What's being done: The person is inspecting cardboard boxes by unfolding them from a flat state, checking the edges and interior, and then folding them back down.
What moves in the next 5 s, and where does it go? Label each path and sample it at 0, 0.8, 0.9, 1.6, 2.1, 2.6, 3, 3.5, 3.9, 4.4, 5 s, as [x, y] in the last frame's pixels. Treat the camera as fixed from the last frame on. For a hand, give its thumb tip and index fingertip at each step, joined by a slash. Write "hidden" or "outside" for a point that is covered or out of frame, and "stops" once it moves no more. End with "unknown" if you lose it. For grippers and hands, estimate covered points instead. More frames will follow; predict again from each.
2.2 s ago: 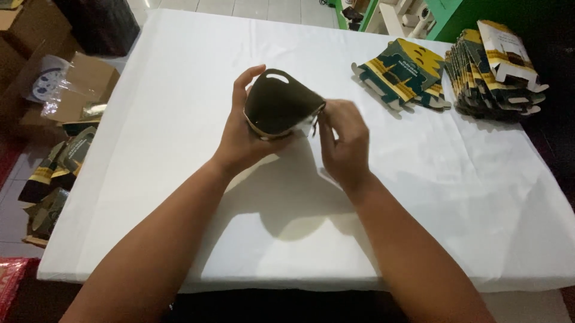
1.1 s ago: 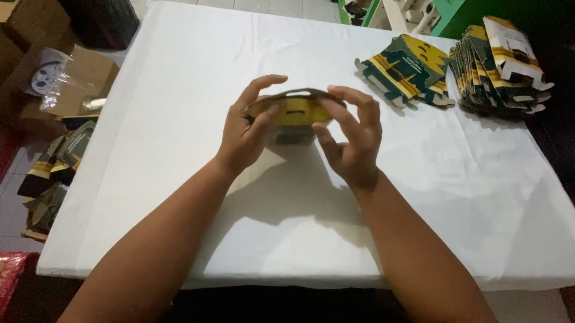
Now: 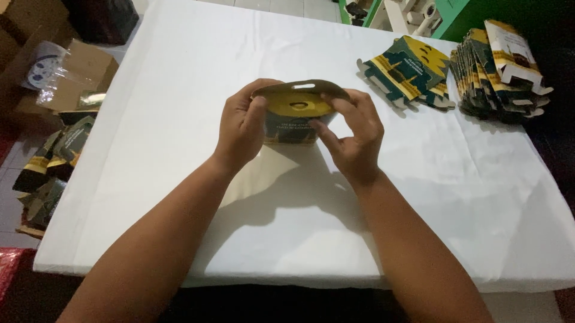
green and yellow cardboard box: [295, 113] [295, 113] [296, 113] [300, 114] [299, 94] [74, 88] [72, 142] stops
green and yellow cardboard box: [406, 71] [406, 71] [406, 71] [406, 71] [406, 71] [406, 71] [406, 71] [406, 71] [406, 71] [414, 63] [321, 92]
left hand: [263, 96]/[287, 86] [287, 106]/[277, 95] [288, 104]/[287, 103] [295, 106]/[299, 101] [267, 129]/[253, 92] [9, 132]/outside outside [261, 75]/[254, 60] [301, 114]/[299, 108] [292, 119]/[290, 113] [282, 110]/[263, 48]
right hand: [311, 119]/[325, 94] [307, 120]/[323, 106] [308, 117]/[321, 102] [329, 114]/[330, 95] [305, 114]/[328, 76] [289, 145]/[297, 97] [298, 149]/[302, 113] [311, 146]/[319, 121] [382, 89]/[400, 73] [416, 82]/[419, 81] [430, 118]/[371, 97]

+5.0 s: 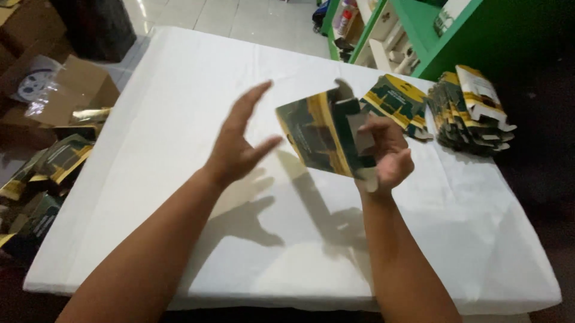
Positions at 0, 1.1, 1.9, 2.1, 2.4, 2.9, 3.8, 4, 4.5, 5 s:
green and yellow cardboard box: [325, 133] [307, 131] [308, 141] [307, 150] [308, 154] [302, 150] [303, 146] [311, 148] [313, 142] [321, 135]
left hand: [283, 139]/[268, 84] [292, 146]/[282, 115] [313, 171]/[292, 100] [305, 173]/[282, 122] [287, 148]/[290, 139] [285, 130]/[291, 108] [299, 164]/[297, 153] [302, 166]/[299, 164] [301, 172]/[293, 155] [291, 148]/[293, 112]
right hand: [412, 152]/[361, 131] [330, 156]/[335, 116] [310, 151]/[323, 132] [302, 154]/[309, 136] [307, 151]/[307, 146] [310, 165]/[329, 150] [297, 166]/[300, 159] [303, 171]/[311, 163] [291, 193]/[302, 163] [339, 141]/[343, 123]

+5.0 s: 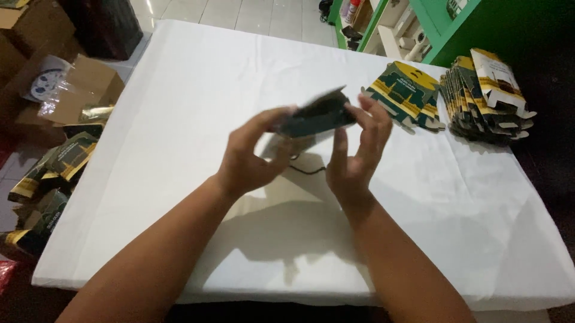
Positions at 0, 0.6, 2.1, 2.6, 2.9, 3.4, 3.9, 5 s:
green and yellow cardboard box: [310, 124] [304, 125] [304, 120] [312, 131] [307, 135] [305, 134] [304, 129] [296, 128]
left hand: [292, 141]/[292, 102] [290, 155]/[297, 137] [290, 137]/[284, 117] [286, 141]/[290, 133] [288, 150]/[279, 141] [290, 150]/[277, 145] [288, 143]/[288, 126] [302, 148]/[299, 141]
right hand: [341, 132]/[345, 112] [298, 156]/[304, 151] [305, 198]/[308, 142] [312, 142]/[319, 135] [306, 142]/[311, 147] [303, 146]/[311, 151] [330, 144]/[316, 116] [309, 141]/[308, 122]

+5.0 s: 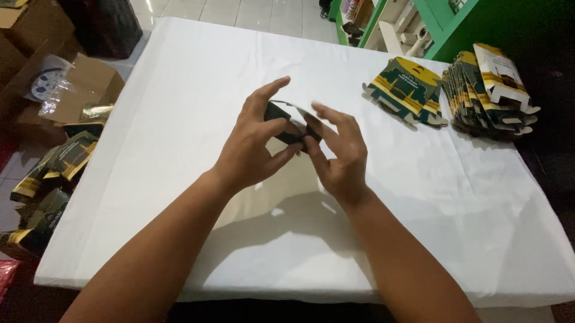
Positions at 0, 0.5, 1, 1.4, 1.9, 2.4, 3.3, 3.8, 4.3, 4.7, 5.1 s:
green and yellow cardboard box: [293, 124] [284, 120] [300, 109] [294, 120] [304, 139] [303, 135] [300, 123] [298, 134] [301, 135] [303, 84] [305, 102]
left hand: [299, 145]/[297, 137] [295, 133]/[287, 127] [280, 118]/[277, 91] [293, 150]/[275, 94] [303, 179]/[312, 147] [306, 170]/[302, 135] [307, 161]/[301, 116] [304, 161]/[286, 116] [301, 163]/[294, 121] [267, 107]/[238, 78] [285, 122]/[236, 62]
right hand: [306, 137]/[304, 117] [289, 149]/[306, 117] [324, 124]/[330, 112] [293, 175]/[307, 119] [323, 142]/[327, 112] [302, 147]/[320, 105] [285, 156]/[334, 95] [302, 154]/[319, 110] [306, 151]/[321, 123] [325, 116]/[377, 86] [336, 112]/[346, 104]

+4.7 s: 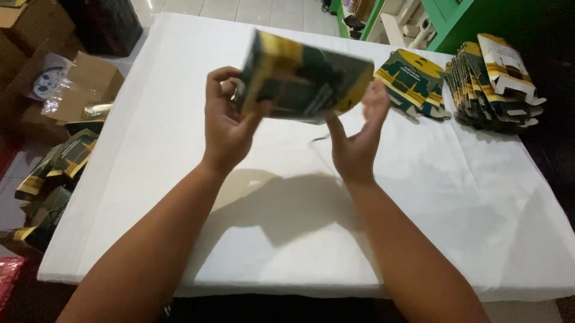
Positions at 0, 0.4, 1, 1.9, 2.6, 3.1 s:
green and yellow cardboard box: [304, 79] [306, 98] [281, 107] [297, 125] [288, 120] [288, 120]
left hand: [268, 103]/[239, 74] [286, 118]/[236, 57] [288, 129]/[249, 68] [311, 162]/[286, 88] [266, 120]/[267, 79] [264, 119]/[271, 86]
right hand: [326, 112]/[380, 80] [337, 107]/[348, 99] [316, 122]/[340, 88] [320, 145]/[315, 125] [307, 130]/[312, 111] [306, 130]/[315, 109]

